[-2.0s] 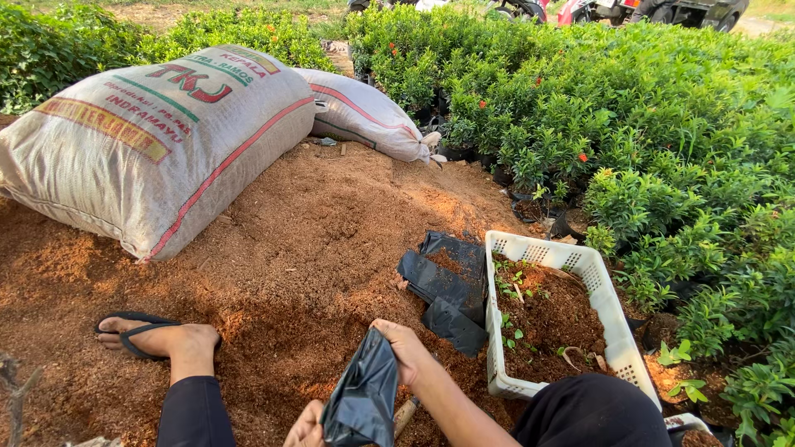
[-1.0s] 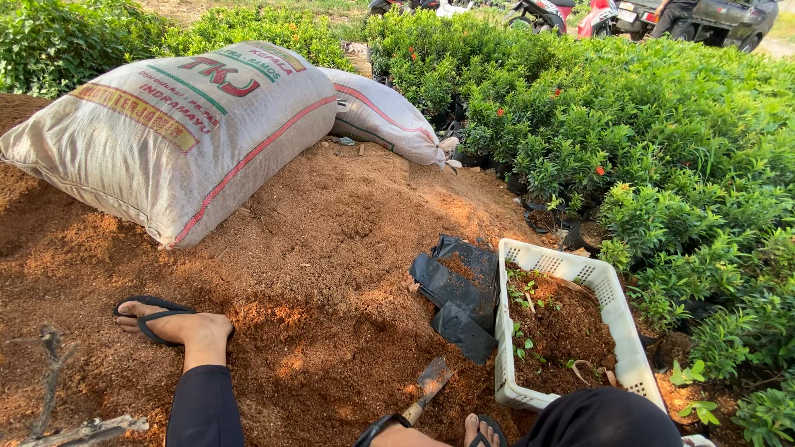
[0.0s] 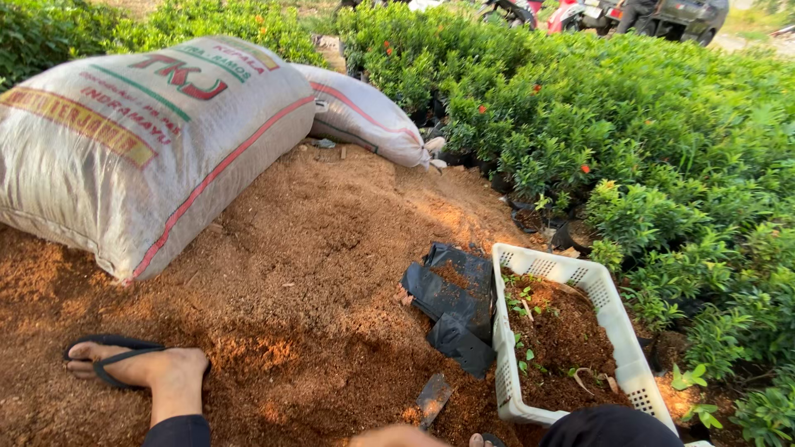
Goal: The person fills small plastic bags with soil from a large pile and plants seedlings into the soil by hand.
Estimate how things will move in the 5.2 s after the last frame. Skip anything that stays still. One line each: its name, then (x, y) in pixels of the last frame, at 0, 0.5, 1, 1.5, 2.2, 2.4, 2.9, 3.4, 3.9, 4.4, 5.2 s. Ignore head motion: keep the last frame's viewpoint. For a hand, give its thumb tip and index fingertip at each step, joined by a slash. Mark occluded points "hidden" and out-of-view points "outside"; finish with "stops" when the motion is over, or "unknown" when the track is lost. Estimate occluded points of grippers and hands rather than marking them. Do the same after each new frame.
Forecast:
small black plastic planting bag: (336, 438) (320, 424) (335, 412) (337, 417) (358, 407) (365, 398) (359, 427) (368, 414) (375, 394) (366, 404) (358, 393)
left hand: (76, 329)/(79, 367) (253, 373)/(233, 368) outside/(337, 437) outside/(341, 439) (358, 442)/(359, 434) (368, 435)/(367, 426) (355, 446)/(357, 435) outside (377, 427)/(377, 420) (372, 427)/(375, 415) (369, 439)/(374, 417)
right hand: outside/(347, 446) (358, 431)/(347, 399) (363, 385)/(364, 374) (341, 381)/(348, 388) (339, 361)/(332, 340) (352, 346)/(361, 330) (361, 428)/(360, 431) (370, 318)/(370, 309) (381, 369)/(389, 356) (365, 415)/(366, 404) (382, 379)/(385, 373)

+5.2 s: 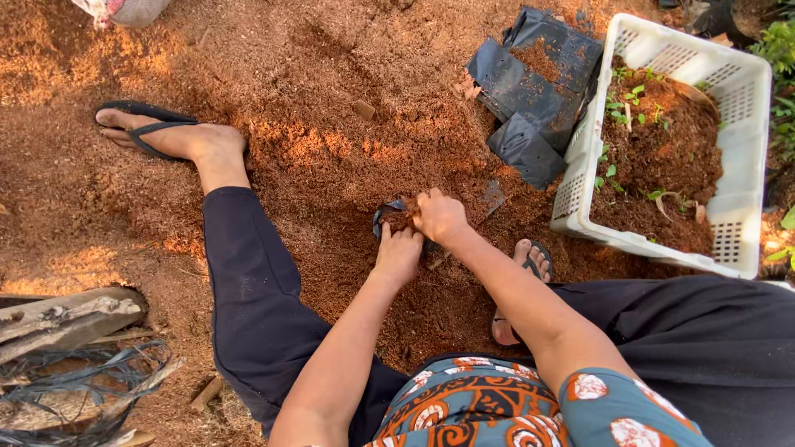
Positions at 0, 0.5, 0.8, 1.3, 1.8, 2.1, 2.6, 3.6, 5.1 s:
small black plastic planting bag: (397, 221) (421, 214) (407, 219) (421, 216) (419, 228) (423, 215) (416, 226) (413, 222) (408, 240)
left hand: (407, 263)/(413, 245) (410, 239)/(407, 234) (391, 245)/(397, 239) (417, 248)/(415, 243) (418, 248)/(416, 240) (412, 230)/(413, 232) (422, 237)/(413, 214) (397, 253)/(399, 248) (401, 258)/(399, 260)
right hand: (424, 211)/(428, 205) (452, 188)/(439, 182) (437, 226)/(436, 210) (456, 206)/(466, 183) (426, 232)/(419, 214) (440, 171)/(444, 160) (430, 193)/(410, 183) (404, 231)/(406, 230) (515, 110)/(587, 83)

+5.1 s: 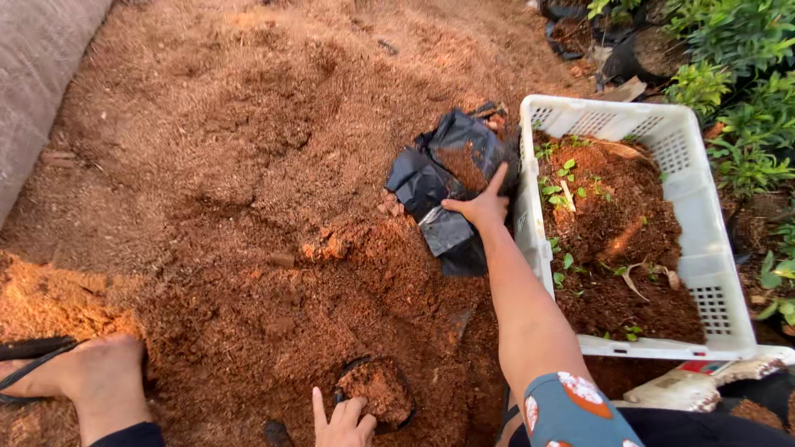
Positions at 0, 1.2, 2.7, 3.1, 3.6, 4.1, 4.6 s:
small black plastic planting bag: (374, 392) (380, 395) (378, 386) (387, 383) stops
stack of flat black plastic bags: (450, 186) (404, 195) (393, 214) stops
left hand: (372, 421)/(369, 422) (381, 429)/(379, 427) (371, 417)/(375, 415) (384, 413)/(388, 412) stops
right hand: (447, 206)/(510, 162) (399, 233)/(436, 193) (497, 223)/(508, 216) (524, 262)/(562, 233) (522, 260)/(571, 238) (525, 264)/(552, 253) (542, 265)/(559, 259)

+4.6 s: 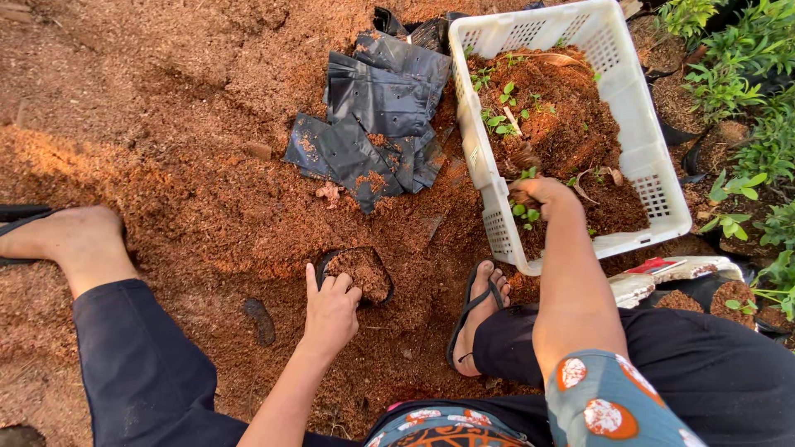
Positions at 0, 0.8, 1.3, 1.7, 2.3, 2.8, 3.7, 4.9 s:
small black plastic planting bag: (355, 276) (349, 270) (348, 276) (348, 284) (351, 281) (351, 283) (340, 306) (342, 312)
green seedling with broad leaves: (527, 214) (402, 216) (357, 237) (357, 237) (357, 237) (362, 241) (405, 237) (387, 263)
small green seedling: hidden hidden hidden hidden hidden hidden (391, 256) (350, 258)
small thin green seedling: hidden (423, 256) (426, 216) (426, 225) stops
left hand: (350, 302)/(355, 298) (342, 307)/(354, 299) (336, 316)/(347, 305) (347, 322)/(354, 312) (350, 321)/(355, 311) (349, 323)/(356, 312) (363, 304)/(356, 298) (370, 262)/(372, 254)
right hand: (509, 187)/(525, 185) (399, 227)/(404, 213) (439, 215)/(441, 214) (419, 209)/(418, 206) (380, 251)/(381, 230) (380, 240)/(364, 224) (403, 231)/(402, 226) (384, 257)/(382, 249)

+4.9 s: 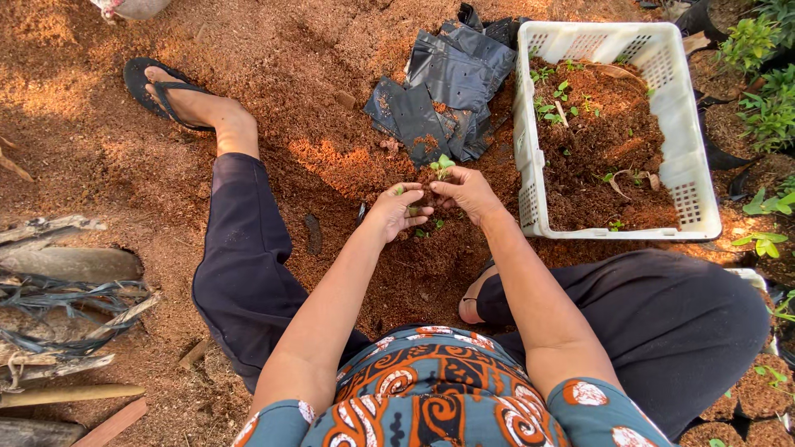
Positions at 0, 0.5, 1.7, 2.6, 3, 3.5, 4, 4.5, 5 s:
green seedling with broad leaves: (442, 165) (461, 161) (380, 228) (382, 203) (375, 205) (345, 199) (345, 199) (368, 204) (379, 208)
small green seedling: (401, 191) (407, 170) (415, 166) stops
left hand: (420, 191)/(422, 187) (404, 162)/(408, 162) (375, 237)/(381, 221) (387, 216)/(392, 205) (380, 218)/(386, 207) (366, 205)/(361, 196) (367, 206)/(362, 197) (385, 215)/(382, 198) (384, 220)/(389, 207)
right hand: (433, 186)/(432, 182) (448, 175)/(448, 173) (415, 240)/(398, 217) (420, 306)/(412, 270) (433, 308)/(408, 302) (401, 218)/(402, 208) (436, 224)/(425, 209) (420, 232)/(392, 217) (410, 225)/(408, 203)

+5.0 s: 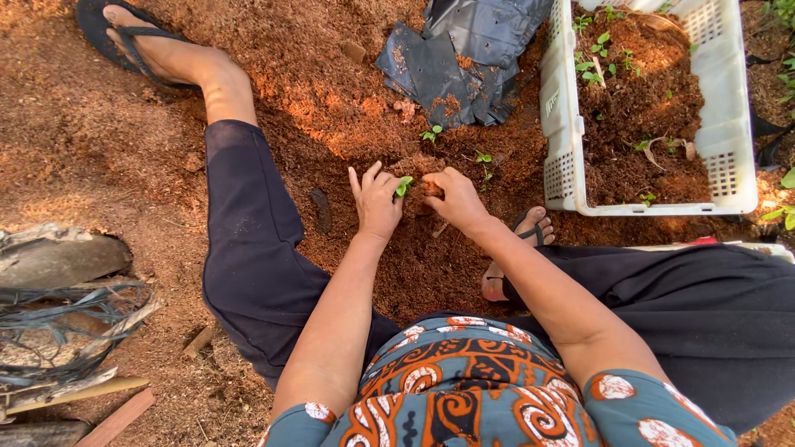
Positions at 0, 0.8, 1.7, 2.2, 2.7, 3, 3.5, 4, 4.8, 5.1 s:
small black plastic planting bag: (415, 186) (408, 195) (402, 214) (402, 210) (408, 212) (410, 214) (412, 216) (405, 219) (410, 232) (409, 231)
green seedling with broad leaves: (404, 186) (407, 198) (403, 232) (407, 219) (405, 219) (411, 218) (415, 216) (407, 224) (411, 239) (408, 238)
left hand: (400, 195)/(406, 181) (392, 206)/(392, 191) (391, 237)/(398, 206) (394, 232)/(409, 206) (395, 226)/(400, 203) (407, 230)/(402, 204) (401, 219)/(402, 200) (378, 233)/(364, 226) (379, 238)/(377, 241) (387, 237)/(384, 208)
right hand: (428, 201)/(427, 176) (419, 211)/(418, 202) (391, 145)/(372, 130) (407, 159)/(416, 131) (406, 200)/(392, 193) (434, 209)/(412, 190) (429, 227)/(425, 218) (431, 204)/(431, 200) (438, 227)/(444, 232) (432, 224)/(437, 223)

